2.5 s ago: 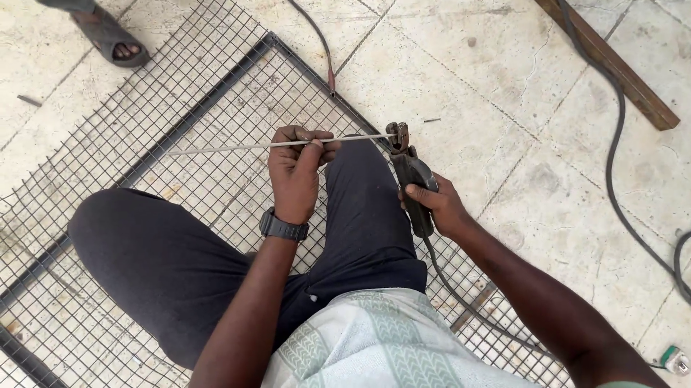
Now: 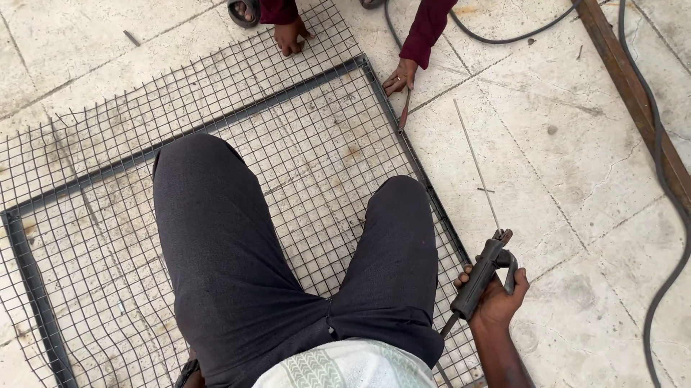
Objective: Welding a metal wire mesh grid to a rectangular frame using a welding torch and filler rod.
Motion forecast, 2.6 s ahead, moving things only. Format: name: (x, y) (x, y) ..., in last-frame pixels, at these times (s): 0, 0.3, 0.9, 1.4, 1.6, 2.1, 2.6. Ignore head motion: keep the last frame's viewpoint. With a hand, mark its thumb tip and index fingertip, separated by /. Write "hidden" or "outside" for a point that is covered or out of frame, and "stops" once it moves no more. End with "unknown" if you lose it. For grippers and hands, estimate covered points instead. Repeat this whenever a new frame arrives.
black electrode holder: (483, 274) (482, 272) (467, 284) (473, 276) (472, 273) (496, 292) (489, 273)
thin welding rod: (475, 164) (477, 161) (471, 181) (468, 177) (467, 174) (492, 194) (464, 166)
metal chisel tool: hidden hidden (148, 285) (129, 258) (95, 203) (41, 275) (157, 220)
right hand: (528, 269)/(477, 259) (527, 267)/(477, 256) (513, 285)/(464, 270) (514, 273)/(469, 259) (504, 262)/(465, 249) (519, 266)/(476, 259) (526, 266)/(488, 260)

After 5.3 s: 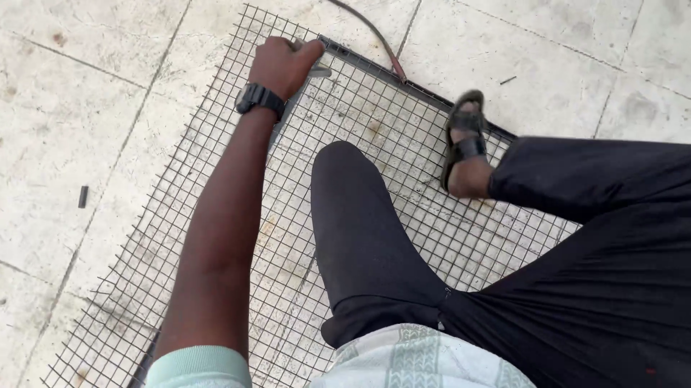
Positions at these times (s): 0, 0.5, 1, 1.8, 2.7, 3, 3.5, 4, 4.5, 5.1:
black electrode holder: hidden hidden (599, 53) (526, 102) (556, 135) (528, 143) (497, 136) (460, 146) (465, 157) (470, 147)
thin welding rod: hidden hidden outside (450, 41) (467, 88) (437, 104) (416, 105) (393, 115) (396, 123) (400, 115)
metal chisel tool: (313, 67) (330, 34) (349, 51) (328, 59) (341, 64) (369, 73) (374, 75) stops
left hand: (318, 45)/(301, 69) (342, 36)/(326, 58) (362, 51)/(334, 70) (340, 61)/(314, 78) (354, 65)/(329, 84) (382, 73)/(352, 90) (389, 74)/(356, 91) (386, 72)/(353, 87) (387, 73)/(353, 88) (392, 77)/(356, 92)

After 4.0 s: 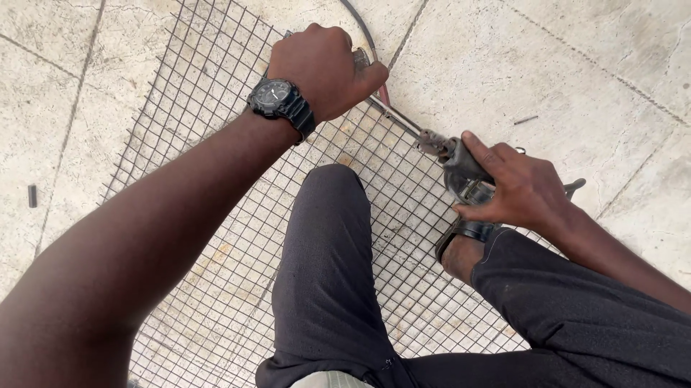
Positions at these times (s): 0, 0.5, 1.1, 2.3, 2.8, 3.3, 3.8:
black electrode holder: (462, 164) (464, 179) (474, 169) (514, 168) (490, 217) (481, 206) (475, 205)
thin welding rod: (387, 110) (389, 121) (394, 113) (425, 104) (408, 151) (390, 137) (385, 134)
metal chisel tool: (361, 60) (361, 62) (367, 64) (357, 56) (347, 39) hidden hidden
left hand: (381, 62)/(335, 75) (382, 65)/(335, 76) (389, 70)/(339, 82) (379, 60)/(333, 68) (366, 42)/(329, 38) (354, 26)/(357, 20) (361, 24)/(361, 13)
right hand: (457, 213)/(469, 128) (464, 226)/(470, 149) (462, 221)/(482, 133) (493, 227)/(533, 132) (487, 265)/(502, 188) (475, 258)/(487, 186) (472, 252)/(483, 185)

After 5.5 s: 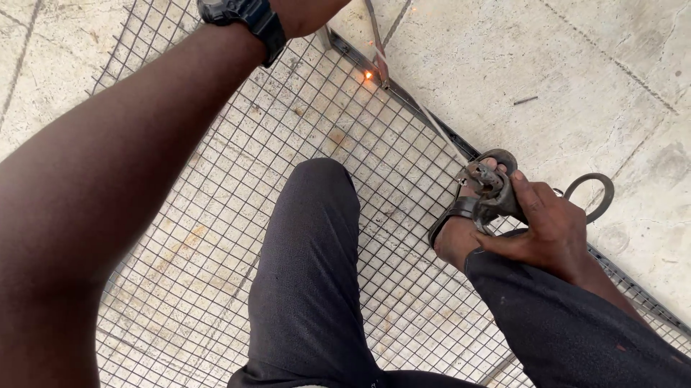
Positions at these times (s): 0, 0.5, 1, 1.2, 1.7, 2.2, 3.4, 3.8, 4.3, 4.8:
black electrode holder: (498, 194) (604, 172) (579, 223) (563, 236) (605, 242) (596, 225) (507, 199) (502, 200) stops
thin welding rod: (421, 108) (550, 57) (510, 114) (508, 124) (550, 115) (539, 116) (447, 125) (437, 122) stops
metal chisel tool: (323, 34) (308, 12) outside outside (419, 27) (443, 27) (447, 47) (433, 55) stops
right hand: (478, 240)/(516, 170) (527, 217)/(598, 157) (532, 265)/(630, 191) (506, 280)/(595, 213) (533, 280)/(639, 216) (540, 266)/(631, 201) (480, 249)/(529, 174) (474, 252)/(522, 178) stops

